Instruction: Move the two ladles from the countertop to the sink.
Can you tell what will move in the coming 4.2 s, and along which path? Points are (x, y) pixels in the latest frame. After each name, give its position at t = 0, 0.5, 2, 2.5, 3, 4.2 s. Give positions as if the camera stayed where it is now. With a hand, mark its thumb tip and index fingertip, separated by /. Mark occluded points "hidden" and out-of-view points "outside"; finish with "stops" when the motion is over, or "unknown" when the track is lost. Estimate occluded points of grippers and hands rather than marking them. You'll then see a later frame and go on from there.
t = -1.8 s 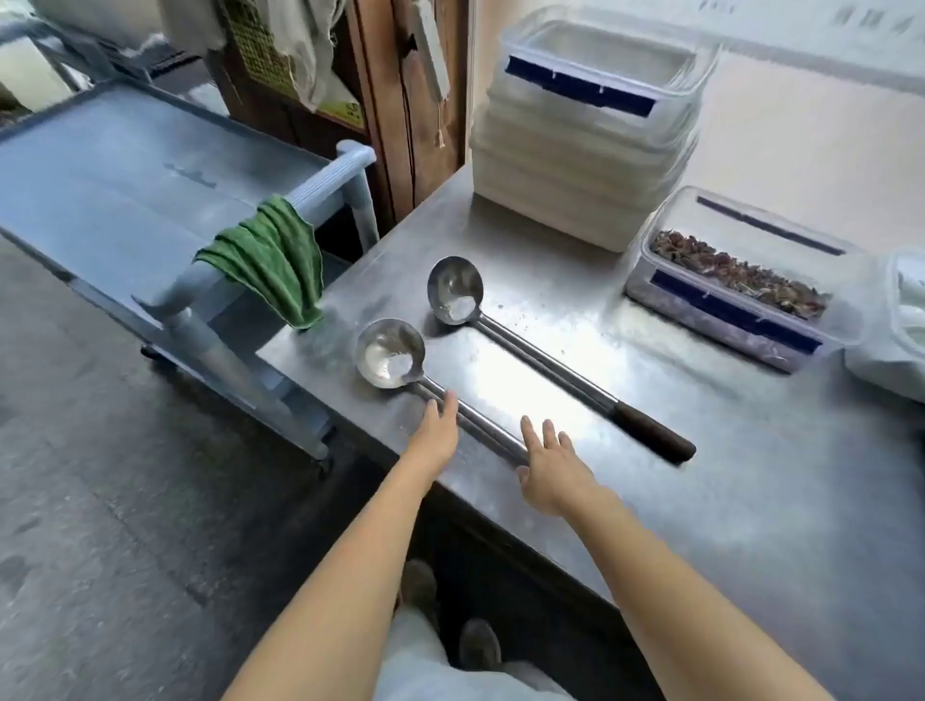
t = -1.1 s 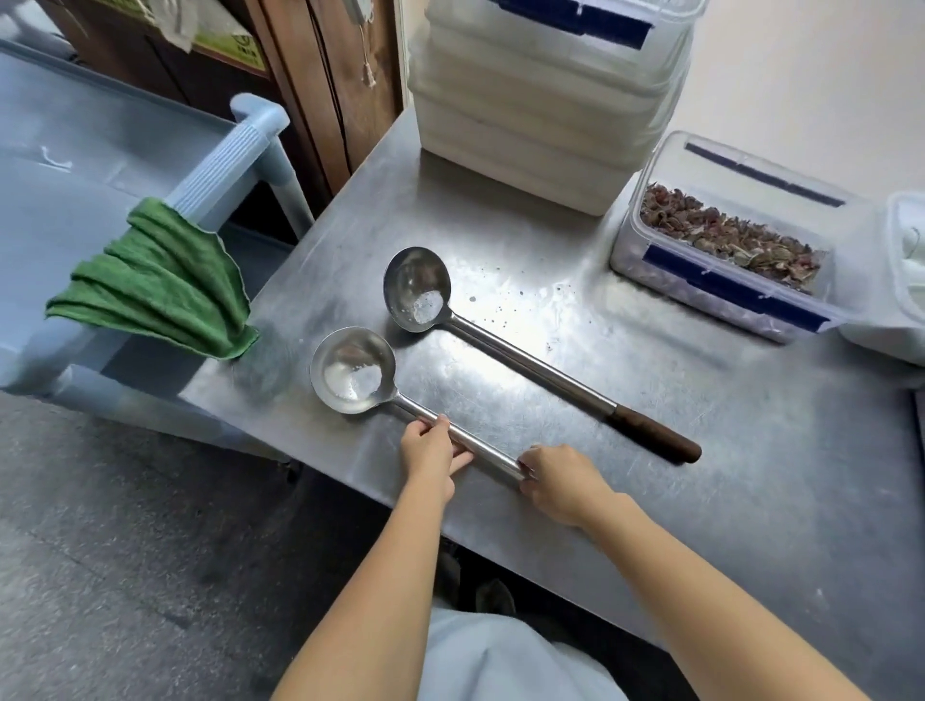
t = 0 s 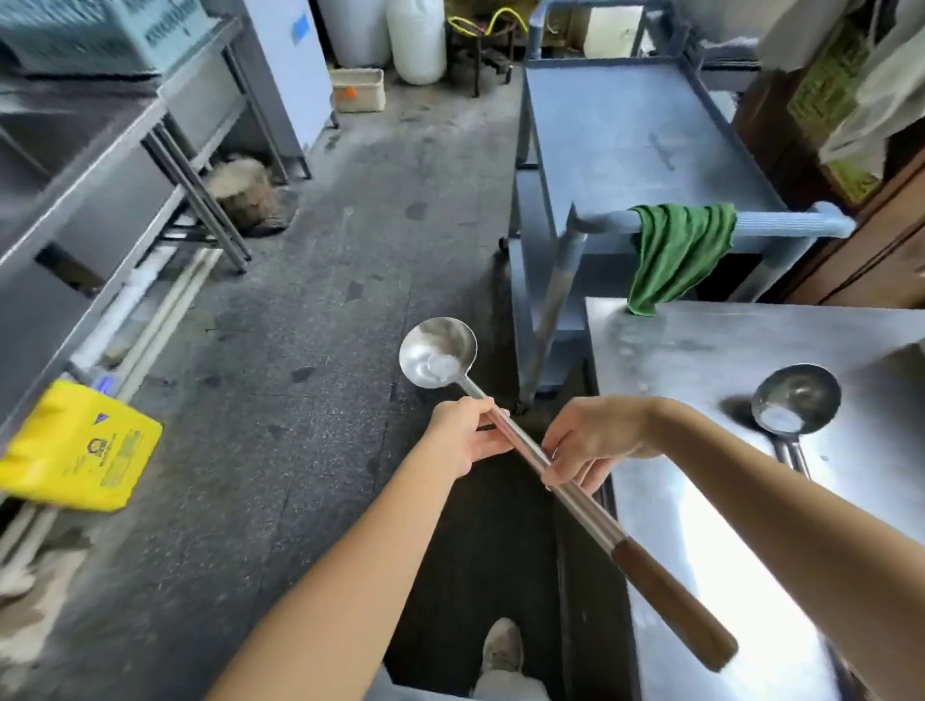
steel ladle with light brown wooden handle: (532, 454) (209, 451) outside outside outside outside
left hand: (494, 405)/(497, 409) (159, 411)/(171, 413) outside outside outside outside
right hand: (547, 480)/(545, 476) (189, 467)/(198, 467) outside outside outside outside

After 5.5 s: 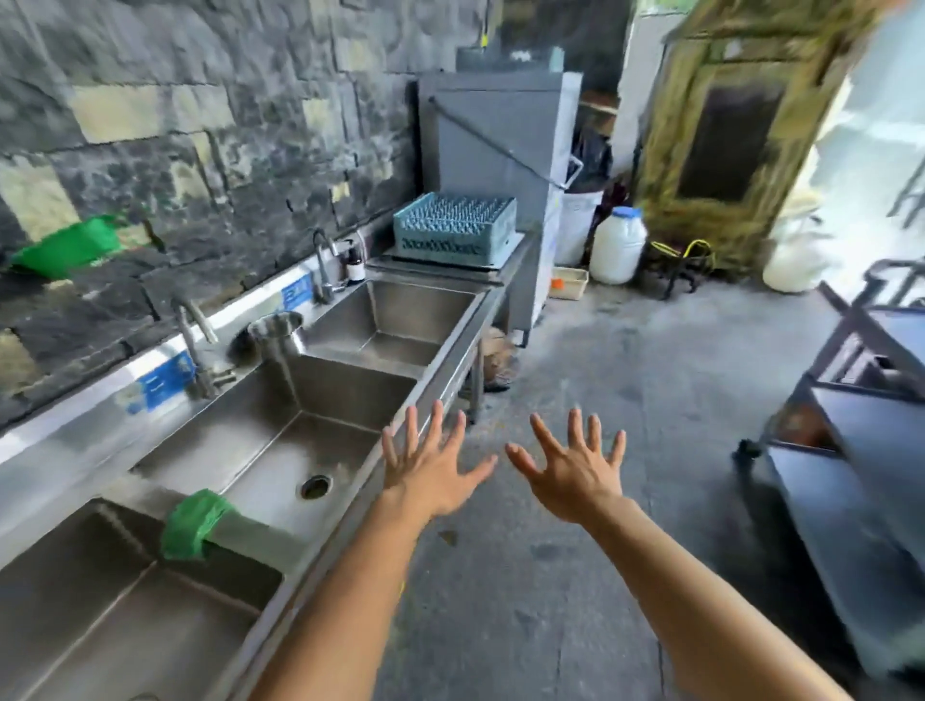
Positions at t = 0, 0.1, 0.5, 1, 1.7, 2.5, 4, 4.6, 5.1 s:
left hand: (498, 457)/(462, 409) (600, 466)/(553, 409) outside outside outside outside outside outside outside
right hand: (510, 443)/(535, 407) (611, 451)/(632, 413) outside outside unknown

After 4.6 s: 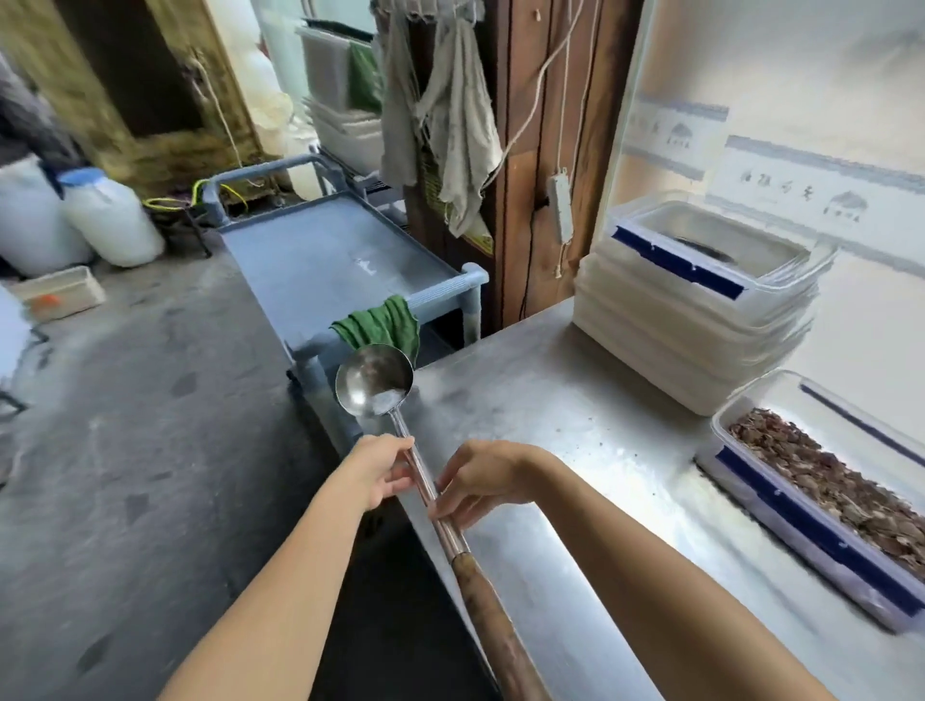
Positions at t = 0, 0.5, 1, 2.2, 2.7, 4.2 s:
steel ladle with dark brown wooden handle: (431, 499) (107, 614) outside hidden hidden hidden
left hand: (412, 443)/(413, 444) (103, 535)/(112, 535) outside unknown
right hand: (436, 513)/(437, 508) (112, 631)/(114, 626) outside unknown

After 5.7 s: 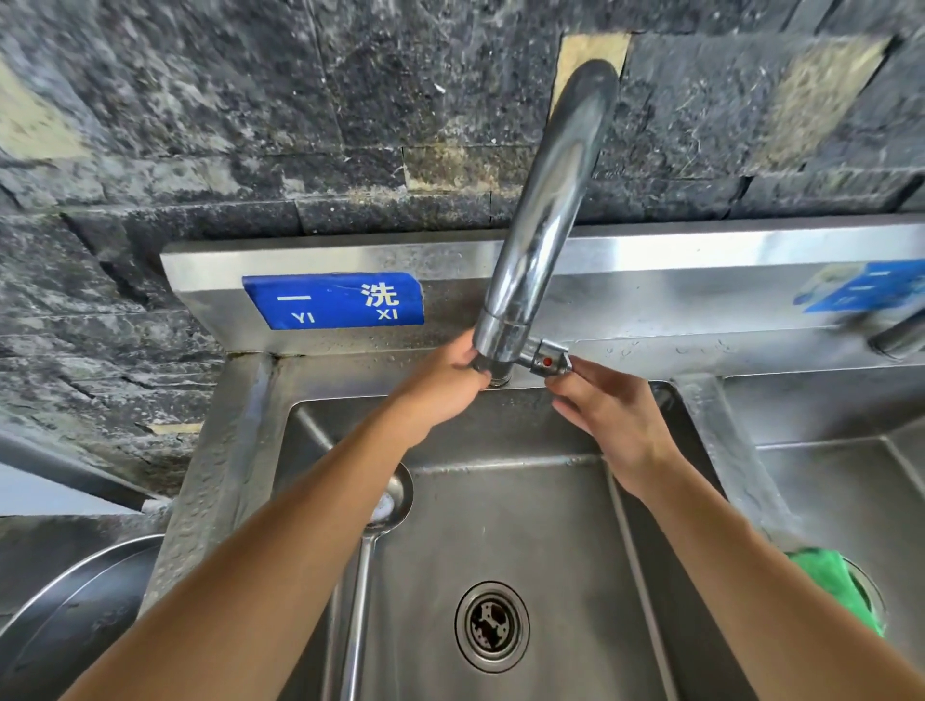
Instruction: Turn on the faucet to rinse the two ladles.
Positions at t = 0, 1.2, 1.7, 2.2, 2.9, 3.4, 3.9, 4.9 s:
steel ladle with dark brown wooden handle: (357, 622) (357, 622) (347, 667) (321, 696) outside outside outside outside
left hand: (487, 382)/(504, 317) (369, 476)/(386, 460) (371, 667)/(347, 657) (347, 655)/(335, 659) outside outside outside outside
right hand: (549, 379)/(537, 372) (555, 441)/(555, 421) outside outside outside outside outside (392, 651)/(409, 641)

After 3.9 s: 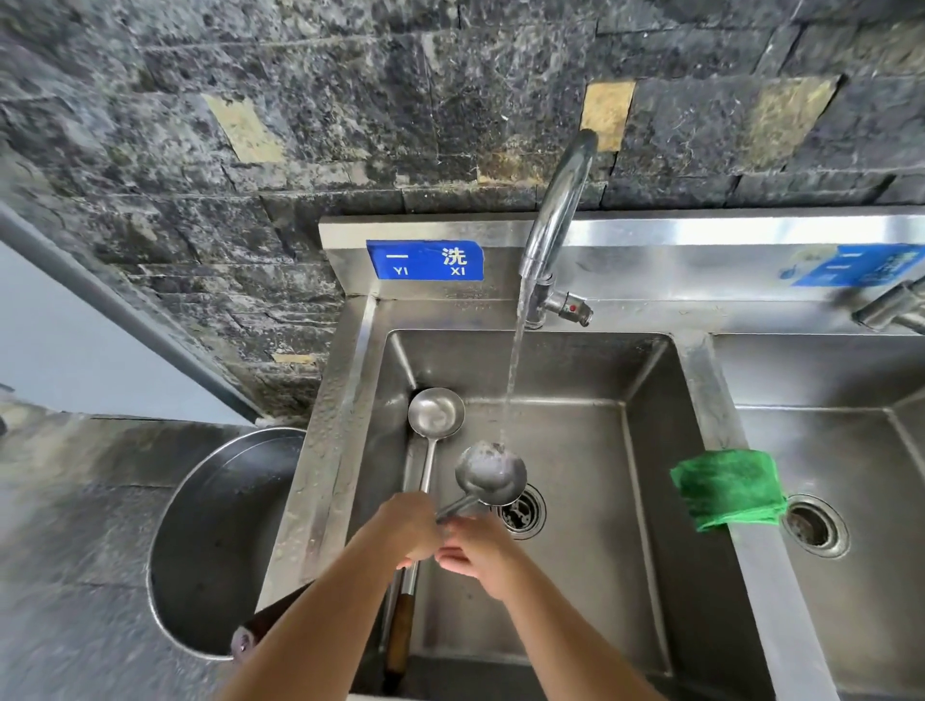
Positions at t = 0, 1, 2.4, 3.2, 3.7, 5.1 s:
steel ladle with dark brown wooden handle: (416, 526) (437, 492) (407, 472) (418, 452) (428, 479) (464, 396)
left hand: (425, 530)/(420, 538) (419, 515)/(425, 498) (382, 486)/(396, 468) (391, 456)/(403, 445) (421, 507)/(412, 507) (399, 470)/(415, 437)
right hand: (441, 532)/(439, 534) (451, 476)/(461, 476) (443, 475)/(440, 458) (459, 444)/(462, 429) (474, 441)/(453, 440) (657, 384)/(647, 367)

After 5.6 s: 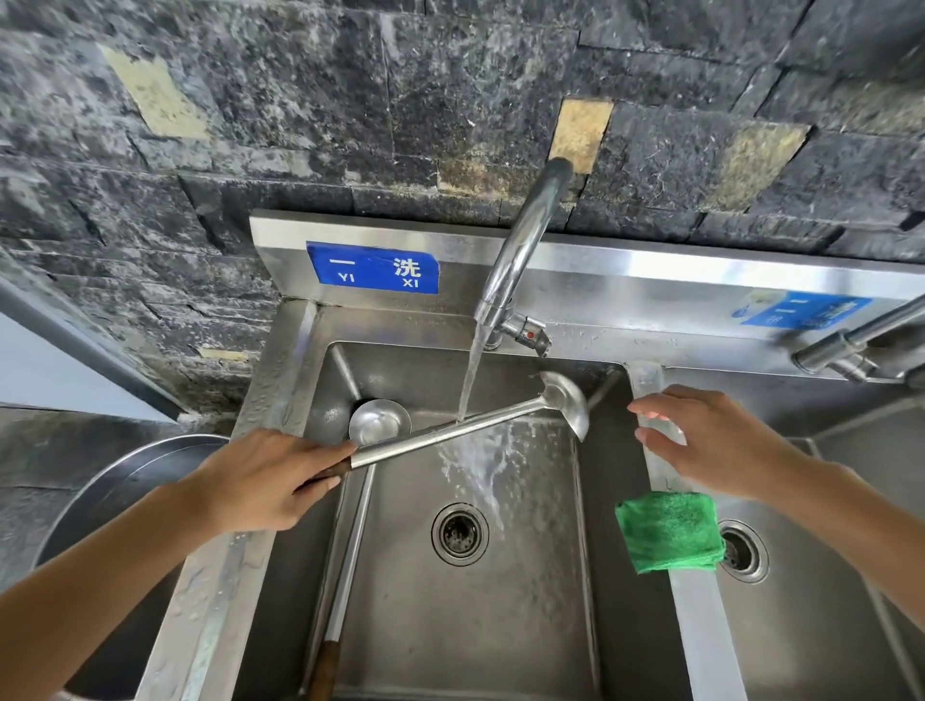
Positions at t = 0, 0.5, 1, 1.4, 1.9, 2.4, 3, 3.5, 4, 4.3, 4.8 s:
steel ladle with dark brown wooden handle: (419, 441) (452, 411) (518, 410) (612, 405) (568, 413) (382, 433) (359, 505) (404, 559) (441, 622) (499, 653) (688, 683)
left hand: (325, 489)/(353, 450) (362, 440)/(384, 414) (423, 435)/(429, 409) (473, 426)/(461, 407) (474, 435)/(456, 424) (424, 435)/(408, 426) (363, 513)/(331, 535) (404, 547)/(421, 576) (440, 582)/(452, 593) (492, 584)/(496, 602) (650, 573)/(640, 578)
right hand: (641, 433)/(633, 408) (563, 406)/(551, 361) (594, 412)/(590, 405) (697, 420)/(692, 413) (646, 425)/(649, 424) (468, 429)/(465, 434) (423, 480)/(409, 463) (418, 570)/(421, 589) (406, 696)/(422, 675) outside outside

